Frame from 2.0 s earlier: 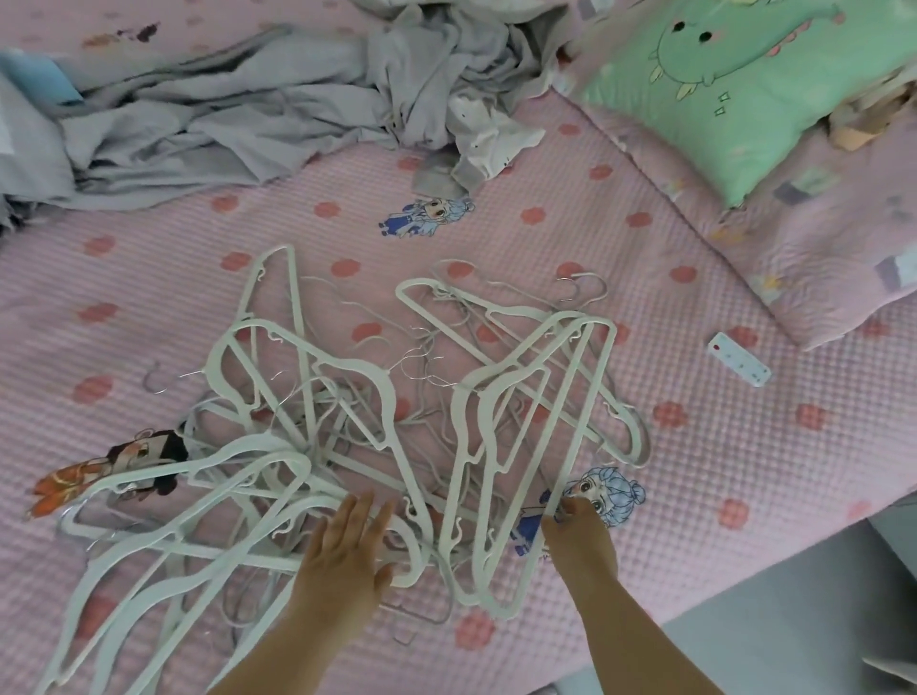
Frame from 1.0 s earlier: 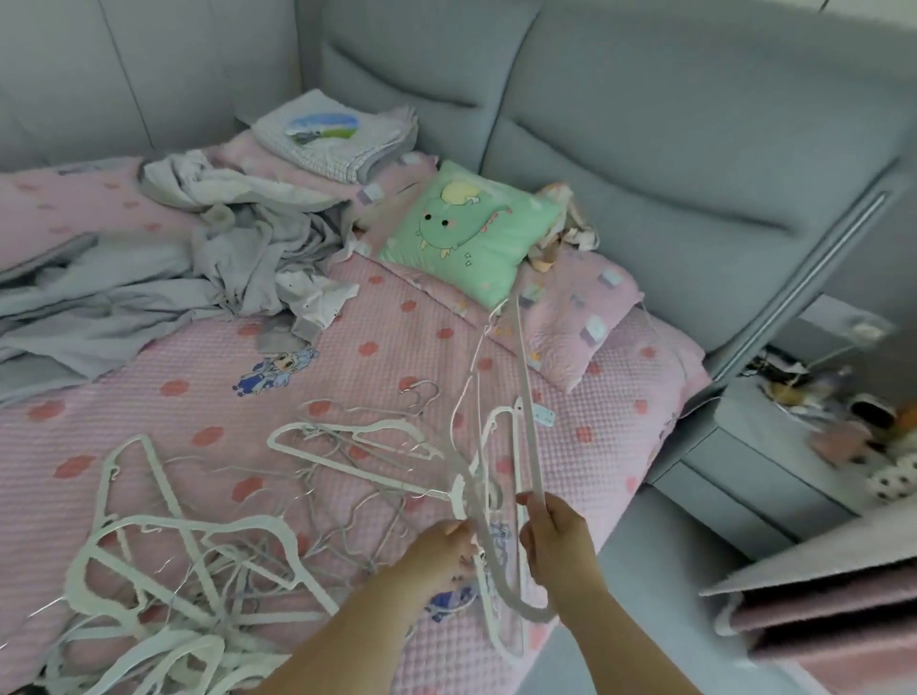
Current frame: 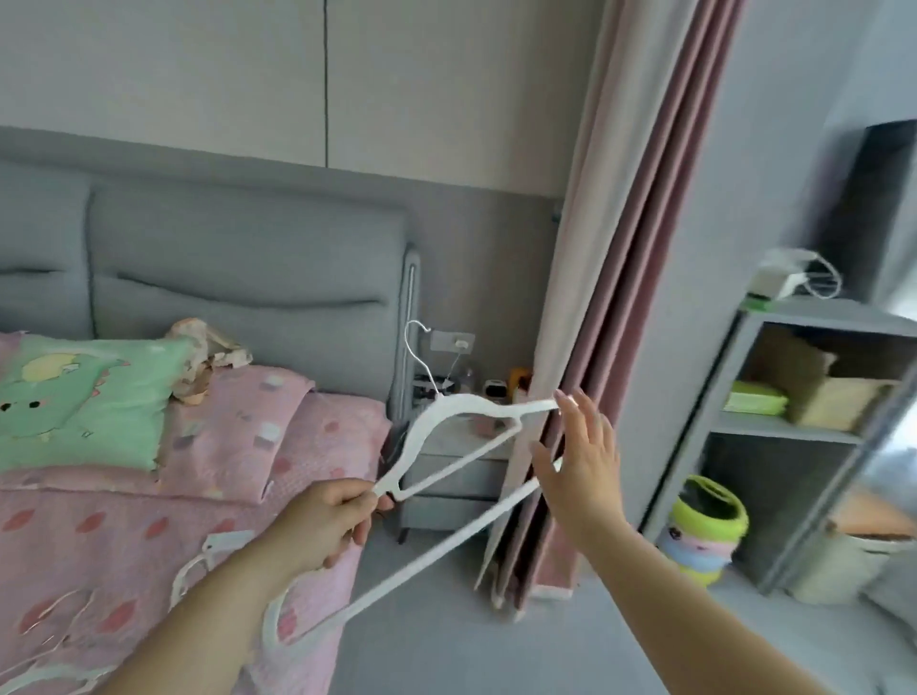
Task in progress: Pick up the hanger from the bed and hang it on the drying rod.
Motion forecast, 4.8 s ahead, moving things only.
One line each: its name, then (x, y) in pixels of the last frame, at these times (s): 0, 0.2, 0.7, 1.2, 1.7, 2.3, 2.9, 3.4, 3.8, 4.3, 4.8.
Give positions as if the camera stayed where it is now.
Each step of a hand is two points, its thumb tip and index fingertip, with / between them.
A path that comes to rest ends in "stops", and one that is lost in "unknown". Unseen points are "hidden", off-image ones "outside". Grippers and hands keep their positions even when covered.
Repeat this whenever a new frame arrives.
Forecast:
white plastic hanger: (437, 494) (680, 506) outside outside outside outside outside outside outside stops
left hand: (371, 494)/(394, 508) (597, 488)/(624, 514) outside outside outside outside outside outside outside outside outside
right hand: (533, 432)/(554, 380) (813, 443)/(802, 398) outside outside outside outside outside outside outside outside outside

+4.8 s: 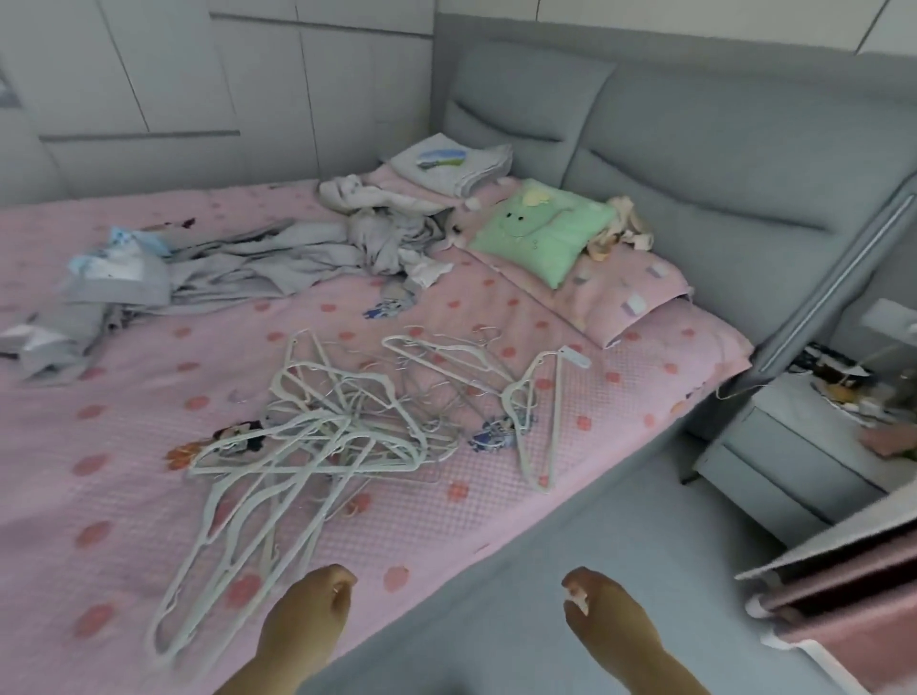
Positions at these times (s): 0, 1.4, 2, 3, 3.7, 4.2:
white plastic hanger: (536, 413) (535, 402) (621, 346) hidden hidden hidden
left hand: (345, 566)/(364, 557) (418, 422)/(400, 417) (586, 339)/(585, 350) unknown
right hand: (565, 583)/(554, 561) (510, 428)/(513, 425) (608, 381)/(611, 374) unknown

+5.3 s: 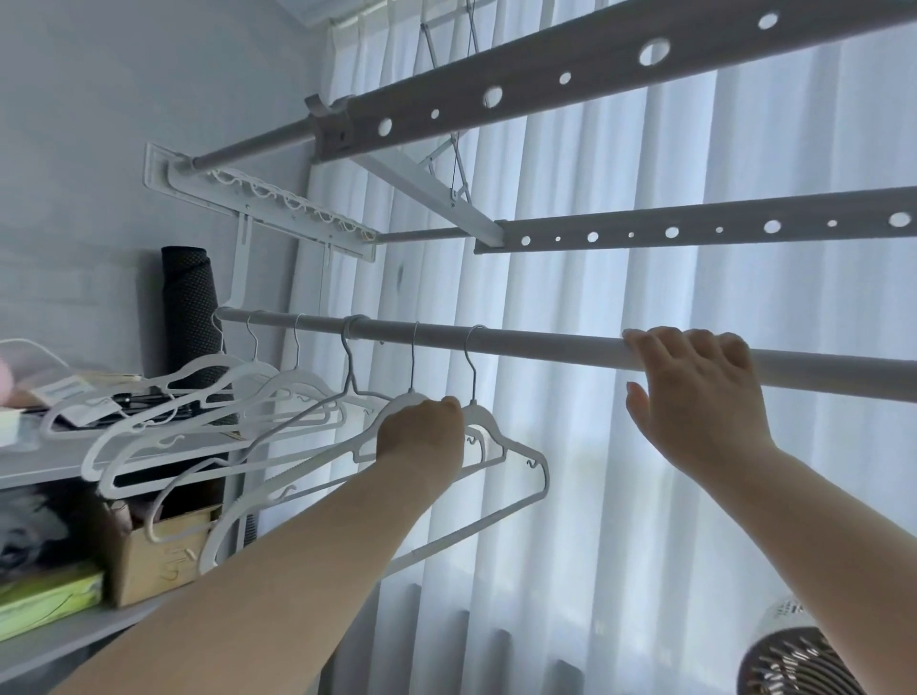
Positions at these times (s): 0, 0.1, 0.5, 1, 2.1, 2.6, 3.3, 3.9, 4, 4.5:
white plastic hanger: (451, 487) (450, 486) (447, 489) (442, 507) stops
left hand: (441, 421)/(439, 409) (444, 423)/(438, 409) (451, 418)/(422, 401) outside unknown
right hand: (647, 395)/(649, 341) (643, 398)/(648, 344) (578, 403)/(577, 361) (154, 484)/(136, 475) unknown

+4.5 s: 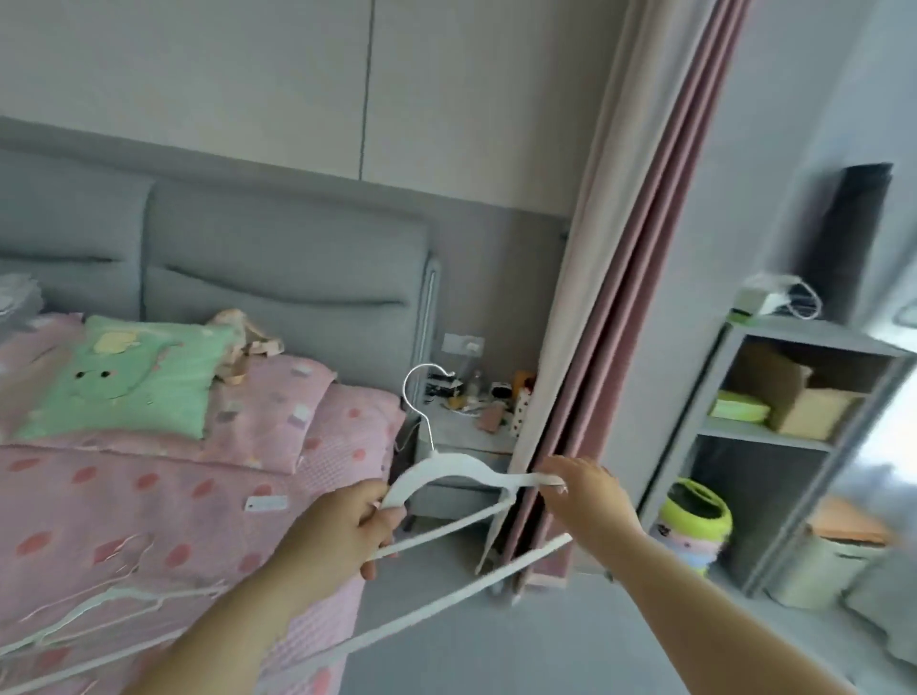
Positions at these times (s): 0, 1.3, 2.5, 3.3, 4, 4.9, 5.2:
white plastic hanger: (437, 545) outside outside outside stops
left hand: (399, 503)/(399, 523) outside outside outside outside outside outside
right hand: (546, 474)/(528, 454) outside unknown

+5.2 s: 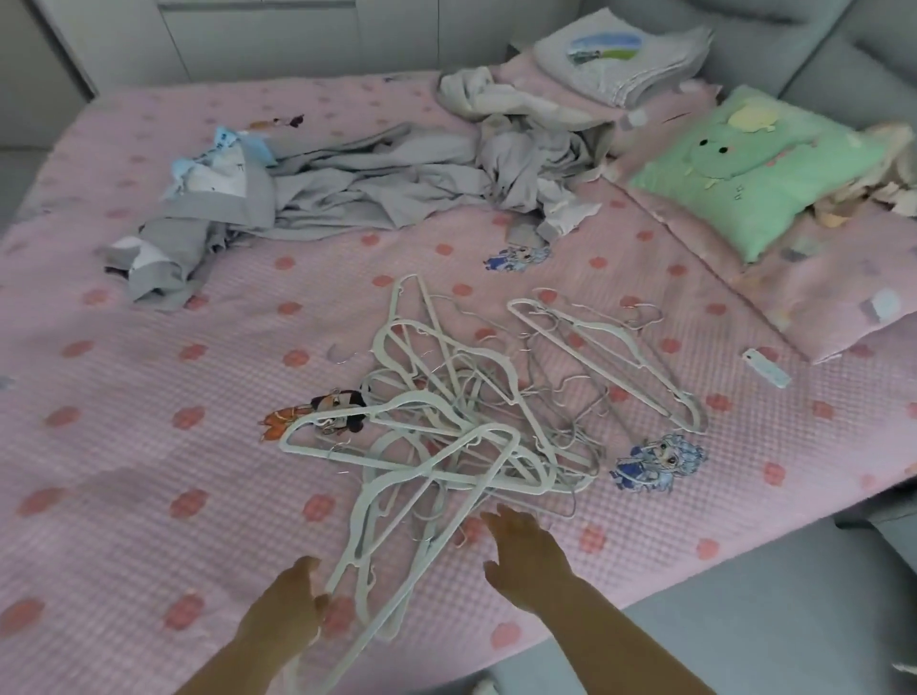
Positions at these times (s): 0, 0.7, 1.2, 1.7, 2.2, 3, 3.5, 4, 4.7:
white plastic hanger: (401, 530) (382, 514) (490, 447) outside hidden hidden hidden hidden hidden
left hand: (329, 585)/(321, 549) (322, 534)/(324, 548) (417, 431)/(415, 462) outside unknown
right hand: (487, 544)/(476, 500) (449, 507)/(443, 471) (565, 438)/(608, 386) unknown

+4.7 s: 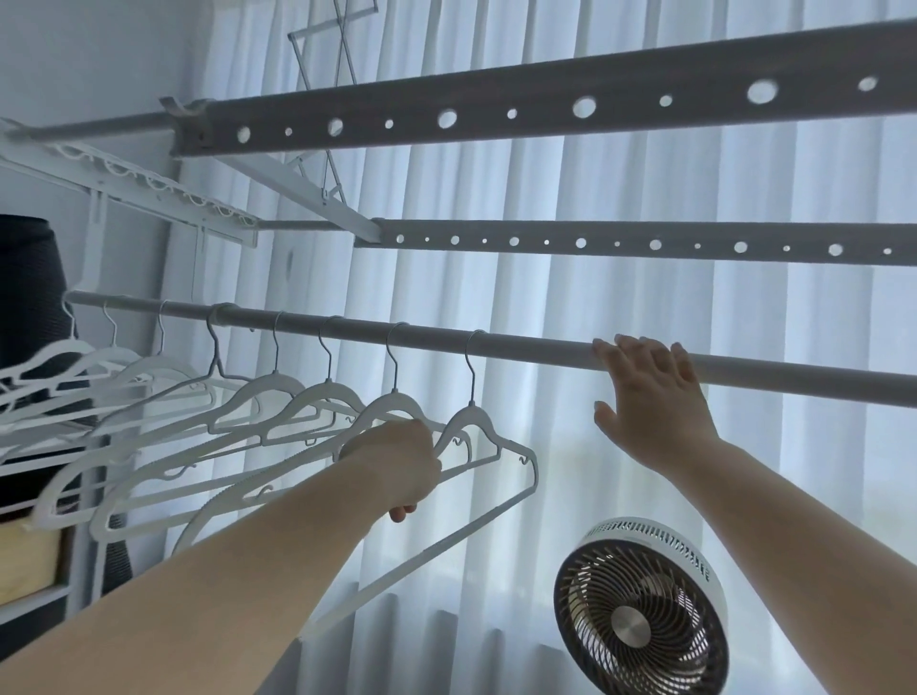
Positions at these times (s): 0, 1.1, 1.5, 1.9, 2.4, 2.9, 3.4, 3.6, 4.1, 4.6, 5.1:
white plastic hanger: (451, 494) (478, 518) stops
right hand: (591, 390)/(594, 324) outside unknown

